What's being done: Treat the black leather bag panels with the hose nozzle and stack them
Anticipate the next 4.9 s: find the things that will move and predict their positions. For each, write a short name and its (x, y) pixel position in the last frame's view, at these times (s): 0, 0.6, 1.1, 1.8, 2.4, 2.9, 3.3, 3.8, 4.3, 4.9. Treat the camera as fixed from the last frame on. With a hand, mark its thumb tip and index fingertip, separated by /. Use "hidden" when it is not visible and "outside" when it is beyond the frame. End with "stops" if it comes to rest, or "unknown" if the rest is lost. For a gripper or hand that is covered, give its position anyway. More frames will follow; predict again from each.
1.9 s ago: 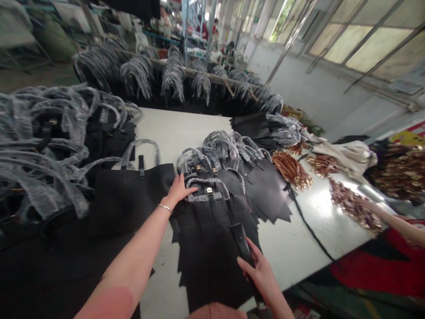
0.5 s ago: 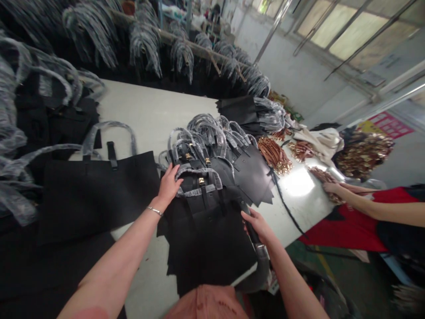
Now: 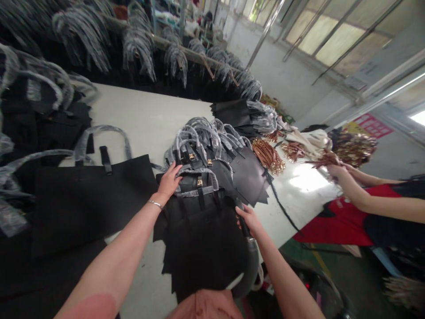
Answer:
black hose nozzle: (243, 220) (244, 232) (231, 224) (206, 234) (175, 242) (182, 229) (186, 249) stops
left hand: (181, 176)/(183, 166) (195, 232)/(192, 220) (194, 245)/(192, 230) (193, 254)/(198, 246) (194, 258)/(201, 252) (188, 256)/(195, 249) (170, 240)/(173, 236) (161, 227)/(162, 229) (166, 237)/(167, 241) (164, 238)/(167, 240)
right hand: (236, 208)/(236, 208) (238, 233)/(237, 223) (227, 227)/(228, 215) (205, 243)/(205, 226) (173, 253)/(177, 231) (178, 241)/(183, 219) (188, 262)/(189, 239) stops

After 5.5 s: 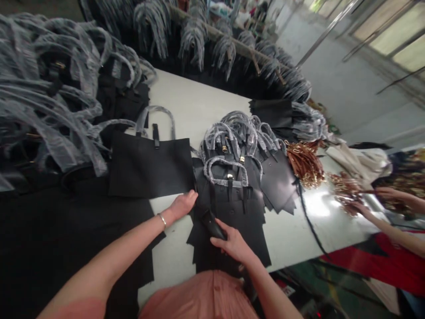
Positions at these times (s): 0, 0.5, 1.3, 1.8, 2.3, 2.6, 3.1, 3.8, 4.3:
black hose nozzle: (214, 228) (213, 226) (214, 224) (220, 228) (284, 255) (282, 273) (290, 252) (290, 276) (277, 254)
black leather bag panel with gold buckle: (229, 222) (229, 222) (229, 222) (233, 222) (216, 223) (226, 228) (217, 215) (215, 219) (216, 219)
left hand: (191, 198)/(193, 201) (196, 212)/(197, 213) (201, 217)/(200, 210) (206, 221)/(203, 213) (182, 222)/(178, 215) (219, 229)/(221, 222) (255, 234)/(258, 235) (261, 235)/(261, 238) (257, 228)/(262, 231)
right hand: (213, 240)/(215, 220) (214, 239)/(215, 219) (214, 238)/(215, 215) (217, 242)/(218, 216) (282, 261)/(280, 249) (282, 273)/(277, 269) (288, 253)/(285, 248) (291, 283)/(289, 272) (277, 255)/(271, 251)

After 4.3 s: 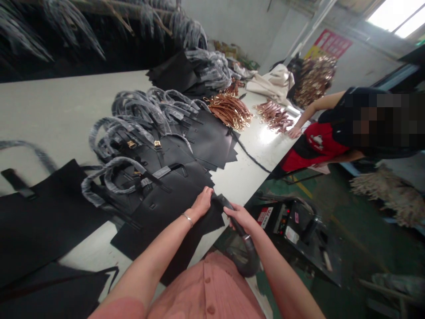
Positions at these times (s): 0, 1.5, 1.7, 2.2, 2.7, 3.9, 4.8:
black hose nozzle: (226, 206) (236, 216) (234, 217) (233, 220) (233, 221) (230, 213) (225, 195)
black leather bag panel with gold buckle: (164, 217) (163, 223) (154, 225) (149, 231) (148, 231) (154, 238) (158, 235)
left hand: (207, 196)/(213, 195) (216, 203)/(215, 202) (215, 208)/(212, 208) (208, 214)/(208, 217) (214, 219)/(211, 220) (211, 204)/(214, 200) (209, 205)/(214, 200)
right hand: (224, 208)/(223, 207) (235, 224)/(237, 213) (233, 225)/(234, 213) (231, 227)/(233, 215) (232, 230)/(235, 217) (228, 218)/(227, 218) (224, 200)/(224, 195)

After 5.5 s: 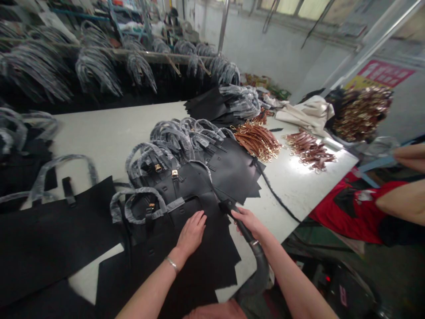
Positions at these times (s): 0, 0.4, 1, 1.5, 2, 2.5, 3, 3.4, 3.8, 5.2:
black hose nozzle: (230, 209) (222, 199) (220, 198) (197, 240) (200, 237) (224, 242) (238, 247) (216, 249) (213, 253) (185, 260)
black leather bag panel with gold buckle: (163, 261) (159, 267) (160, 278) (162, 290) (166, 283) outside (182, 266) stops
left hand: (203, 225)/(208, 217) (203, 227)/(208, 218) (201, 234)/(208, 222) (123, 268)/(103, 265) (119, 268)/(104, 267) (6, 316)/(49, 266) (193, 257)/(197, 248) (195, 262)/(198, 248) (195, 261)/(199, 248) (185, 278)/(192, 271)
right hand: (230, 211)/(230, 212) (219, 198)/(218, 199) (218, 199)/(217, 196) (195, 243)/(196, 232) (200, 246)/(203, 229) (222, 252)/(226, 235) (239, 260)/(239, 241) (215, 255)/(214, 241) (214, 258)/(213, 245) (186, 274)/(189, 253)

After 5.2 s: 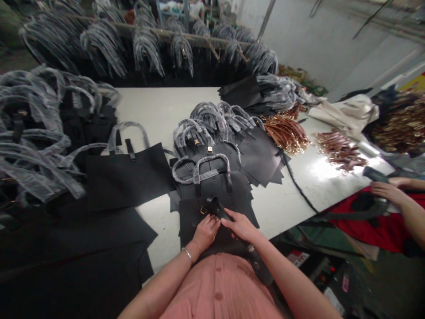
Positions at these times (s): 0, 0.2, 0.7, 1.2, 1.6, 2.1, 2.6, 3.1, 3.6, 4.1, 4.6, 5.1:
black hose nozzle: (220, 212) (220, 212) (227, 222) (225, 218) (229, 214) (238, 220) (230, 223) (225, 222) (227, 208) (212, 218) (207, 215) (207, 214)
left hand: (216, 227)/(222, 224) (212, 217)/(214, 214) (204, 204)/(203, 210) (215, 220)/(219, 217) (214, 218)/(218, 218) (218, 221)/(216, 221) (195, 216)/(196, 212) (212, 217)/(214, 220) (210, 212)/(213, 218) (198, 199)/(196, 194) (192, 195)/(196, 196) (192, 195)/(196, 196)
right hand: (223, 220)/(222, 209) (221, 219)/(221, 208) (228, 229)/(224, 216) (232, 228)/(227, 214) (235, 226)/(231, 212) (245, 232)/(242, 218) (236, 235)/(234, 219) (231, 233)/(227, 219) (232, 220)/(231, 206) (213, 224)/(212, 214) (207, 220)/(206, 209) (207, 220)/(207, 210)

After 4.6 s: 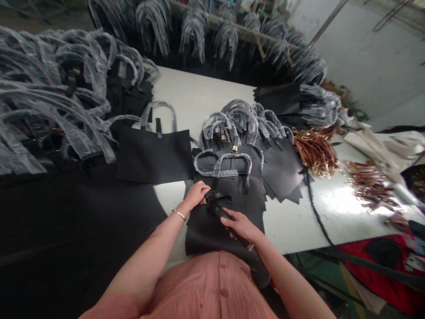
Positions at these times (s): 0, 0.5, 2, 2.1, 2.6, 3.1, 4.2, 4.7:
black hose nozzle: (221, 213) (220, 212) hidden (247, 222) (243, 188) (241, 180) (266, 182) (224, 181)
black leather bag panel with gold buckle: (224, 221) (224, 220) (160, 159) (154, 160) stops
left hand: (208, 189)/(212, 191) (208, 189)/(211, 191) (147, 118)/(143, 113) (166, 133)/(164, 129) (224, 194)/(227, 191) (224, 195)/(227, 188) (225, 194)/(228, 185) (223, 204)/(228, 201)

